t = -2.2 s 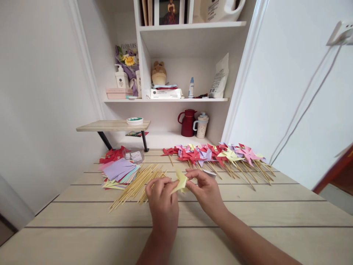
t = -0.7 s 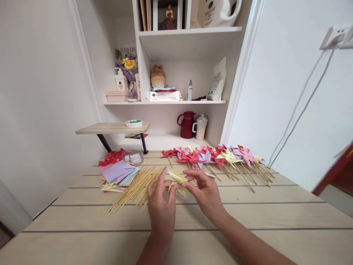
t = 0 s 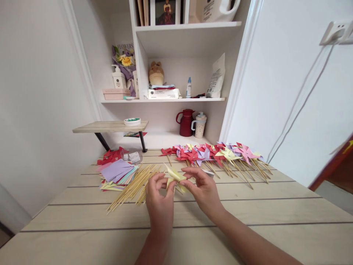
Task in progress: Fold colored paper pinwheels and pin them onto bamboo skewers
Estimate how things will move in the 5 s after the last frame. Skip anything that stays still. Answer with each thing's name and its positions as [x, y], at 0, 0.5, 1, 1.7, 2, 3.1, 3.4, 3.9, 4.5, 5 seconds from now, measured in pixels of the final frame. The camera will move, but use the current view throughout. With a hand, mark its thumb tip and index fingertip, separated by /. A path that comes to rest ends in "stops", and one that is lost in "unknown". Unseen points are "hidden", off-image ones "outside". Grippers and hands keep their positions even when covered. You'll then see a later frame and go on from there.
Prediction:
yellow paper pinwheel: [176, 179] [177, 179] [177, 177] [179, 181] [179, 180] [179, 184] [182, 189] [181, 188] [178, 181] [179, 182]
left hand: [172, 181]/[164, 175] [175, 182]/[175, 185] [173, 183]/[177, 184] [171, 184]/[176, 186] [175, 183]/[178, 188] [171, 186]/[177, 187] [169, 192]/[182, 192] [170, 193]/[181, 191] [176, 180]/[173, 176] [174, 182]/[174, 181]
right hand: [181, 180]/[182, 171] [182, 179]/[183, 168] [181, 180]/[182, 164] [187, 181]/[189, 166] [185, 180]/[186, 166] [185, 181]/[186, 168] [188, 183]/[188, 171] [186, 183]/[188, 171] [181, 181]/[182, 169] [181, 181]/[179, 169]

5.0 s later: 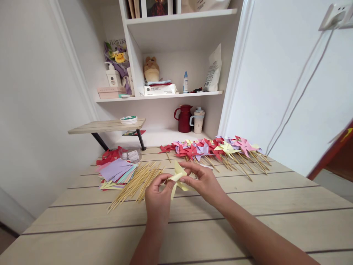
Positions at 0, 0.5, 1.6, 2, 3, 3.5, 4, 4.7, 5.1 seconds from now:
yellow paper pinwheel: [178, 178] [178, 177] [177, 180] [179, 179] [174, 174] [178, 179] [180, 185] [180, 180] [181, 180]
left hand: [173, 179]/[173, 178] [172, 179]/[173, 177] [177, 179]/[174, 176] [174, 181]/[175, 181] [172, 176]/[169, 174] [174, 182]/[178, 181] [169, 187]/[180, 185] stops
right hand: [180, 177]/[178, 165] [181, 177]/[182, 160] [179, 179]/[179, 161] [181, 178]/[179, 161] [179, 180]/[176, 164] [183, 177]/[176, 173] [186, 177]/[178, 178] [185, 177]/[181, 181] [186, 177]/[182, 180]

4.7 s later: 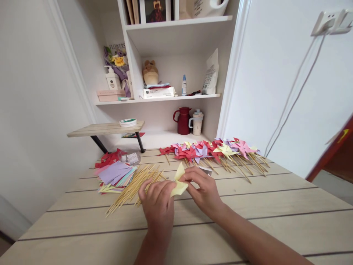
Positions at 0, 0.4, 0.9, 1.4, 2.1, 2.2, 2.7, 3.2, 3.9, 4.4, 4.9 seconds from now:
yellow paper pinwheel: [179, 183] [179, 183] [176, 177] [171, 180] [177, 183] [179, 186] [181, 187] [183, 187] [183, 187] [173, 177] [170, 178]
left hand: [167, 189]/[177, 187] [168, 189]/[178, 185] [172, 180]/[173, 177] [171, 176]/[168, 169] [167, 187]/[177, 184] [166, 189]/[177, 185] [172, 189]/[182, 188] [171, 190]/[182, 189] [171, 190]/[181, 189] [165, 180]/[164, 176] [165, 177]/[163, 172]
right hand: [184, 180]/[180, 184] [185, 180]/[181, 183] [180, 178]/[179, 180] [180, 175]/[181, 160] [180, 181]/[181, 161] [180, 182]/[181, 160] [182, 181]/[178, 174] [182, 182]/[183, 181] [181, 183]/[181, 184] [177, 183]/[179, 173] [176, 184]/[179, 159]

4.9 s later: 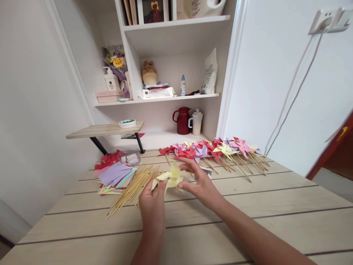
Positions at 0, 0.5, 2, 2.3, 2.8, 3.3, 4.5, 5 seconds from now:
yellow paper pinwheel: [170, 178] [183, 184] [177, 179] [179, 172] [183, 168] [184, 166] [215, 147] [211, 148]
bamboo skewer: [164, 178] [164, 178] [164, 178] [164, 178] [164, 178] [164, 178] [174, 185] [181, 190]
left hand: [165, 177]/[163, 172] [168, 189]/[178, 187] [164, 177]/[163, 172] [155, 174]/[159, 171] [169, 176]/[176, 179] [184, 187]/[185, 191] [173, 186]/[177, 186] [180, 190]/[182, 194]
right hand: [176, 184]/[179, 159] [180, 185]/[180, 171] [179, 178]/[182, 178] [183, 172]/[184, 173] [186, 170]/[189, 173] [190, 166]/[194, 170] [216, 149]/[220, 150] [213, 151]/[215, 150]

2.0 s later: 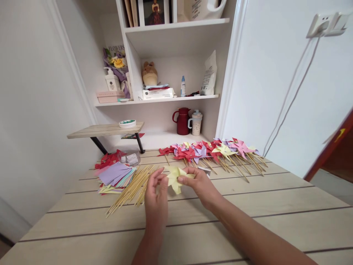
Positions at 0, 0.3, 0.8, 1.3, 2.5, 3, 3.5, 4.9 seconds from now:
yellow paper pinwheel: [176, 179] [178, 172] [182, 168] [183, 166] [214, 148] [210, 149] [206, 151] [191, 160]
bamboo skewer: [164, 178] [164, 178] [164, 178] [164, 178] [173, 185] [180, 190] [182, 209] [182, 182]
left hand: [164, 176]/[163, 171] [155, 173]/[159, 170] [168, 176]/[175, 179] [183, 187]/[184, 191] [172, 186]/[176, 186] [179, 190]/[181, 193] [176, 205]/[181, 206] [177, 184]/[181, 189]
right hand: [178, 178]/[181, 178] [182, 172]/[183, 173] [185, 170]/[188, 172] [188, 166]/[193, 170] [214, 150]/[218, 150] [212, 151]/[214, 150] [208, 153]/[210, 153] [195, 159]/[195, 160]

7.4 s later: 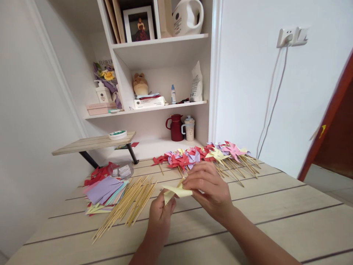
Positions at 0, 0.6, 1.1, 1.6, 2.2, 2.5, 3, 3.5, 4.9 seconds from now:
bamboo skewer: [176, 186] [178, 188] [179, 187] [179, 187] [179, 187] [179, 186] [179, 186] [173, 192] [162, 182]
left hand: [175, 194]/[175, 207] [172, 197]/[176, 209] [172, 196]/[176, 195] [172, 201]/[174, 202] [168, 198]/[174, 194] [168, 198]/[174, 193] [168, 199]/[175, 194] [165, 200]/[172, 197] [157, 193]/[163, 190]
right hand: [187, 185]/[184, 190] [188, 185]/[184, 190] [190, 185]/[185, 189] [188, 186]/[184, 190] [189, 185]/[186, 189] [190, 186]/[186, 190] [189, 186]/[186, 191] [189, 188]/[184, 192] [187, 190]/[185, 199]

